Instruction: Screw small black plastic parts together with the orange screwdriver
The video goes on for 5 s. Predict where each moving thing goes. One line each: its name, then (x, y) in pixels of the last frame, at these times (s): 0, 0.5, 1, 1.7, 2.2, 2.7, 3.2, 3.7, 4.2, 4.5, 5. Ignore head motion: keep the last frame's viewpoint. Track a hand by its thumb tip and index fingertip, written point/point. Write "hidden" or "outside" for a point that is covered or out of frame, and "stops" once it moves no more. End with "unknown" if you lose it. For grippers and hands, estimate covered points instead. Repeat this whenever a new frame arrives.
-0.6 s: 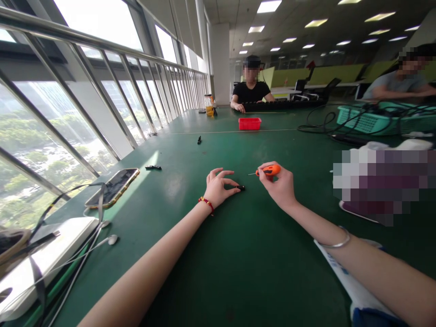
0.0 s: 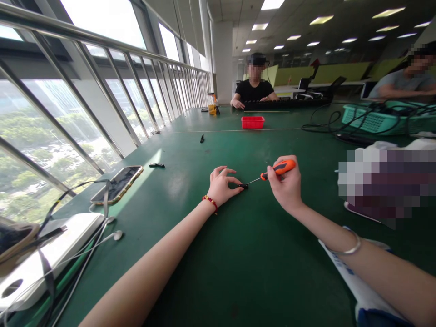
orange and black screwdriver: (274, 172) (274, 172) (255, 158) (260, 157) (258, 158) stops
right hand: (267, 169)/(278, 169) (268, 169)/(278, 169) (251, 144)/(257, 151) (260, 146)/(259, 148) (251, 140)/(256, 153) (254, 137)/(261, 154) (256, 144)/(257, 150) (255, 144)/(261, 152) (257, 142)/(263, 153) (254, 143)/(261, 154) (257, 148)/(258, 148)

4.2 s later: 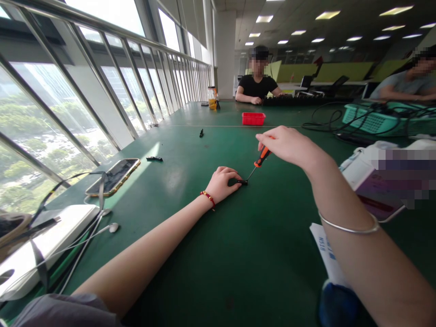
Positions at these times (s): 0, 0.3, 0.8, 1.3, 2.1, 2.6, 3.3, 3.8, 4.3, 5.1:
orange and black screwdriver: (261, 159) (259, 157) (259, 157) (258, 157) (262, 158) (262, 159) (260, 160) (257, 157) (250, 157) (249, 157)
right hand: (258, 137)/(263, 149) (255, 138)/(262, 150) (258, 143)/(259, 143) (257, 143)/(261, 150) (260, 138)/(267, 149) (260, 144)/(264, 148) (256, 143)/(259, 148) (255, 148)/(258, 148) (248, 143)/(250, 151) (244, 146)/(249, 146)

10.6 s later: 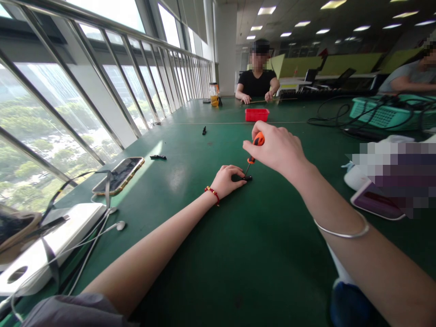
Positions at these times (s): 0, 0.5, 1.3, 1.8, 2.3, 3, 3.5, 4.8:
right hand: (247, 143)/(253, 141) (241, 142)/(250, 151) (249, 139)/(254, 146) (250, 145)/(252, 140) (247, 140)/(250, 142) (246, 143)/(252, 143) (248, 138)/(254, 147) (247, 143)/(251, 137)

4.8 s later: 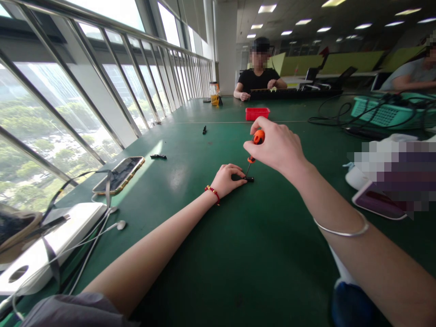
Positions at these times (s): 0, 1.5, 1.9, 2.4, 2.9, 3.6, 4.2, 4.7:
orange and black screwdriver: (253, 153) (276, 191) (286, 192) (285, 191) (284, 192) (287, 185) (288, 184) (288, 189)
right hand: (248, 142)/(251, 136) (278, 199)/(272, 194) (289, 195)/(284, 195) (287, 195)/(282, 194) (287, 194)/(282, 194) (292, 190)/(299, 180) (296, 187)/(299, 177) (291, 187)/(292, 180)

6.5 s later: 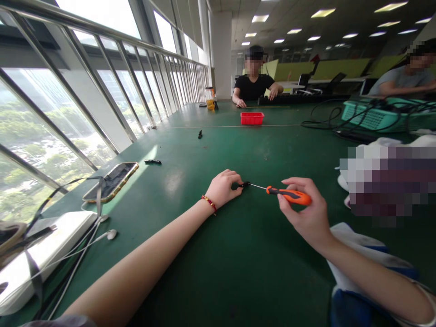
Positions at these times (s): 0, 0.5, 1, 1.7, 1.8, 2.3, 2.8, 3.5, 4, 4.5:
orange and black screwdriver: (281, 193) (281, 191) (279, 197) (280, 191) (276, 190) (251, 177) stops
right hand: (278, 197)/(283, 186) (278, 197)/(287, 179) (276, 198)/(283, 181) (274, 196)/(269, 192) (270, 198)/(266, 194) (248, 188)/(246, 181) (251, 188)/(248, 185) stops

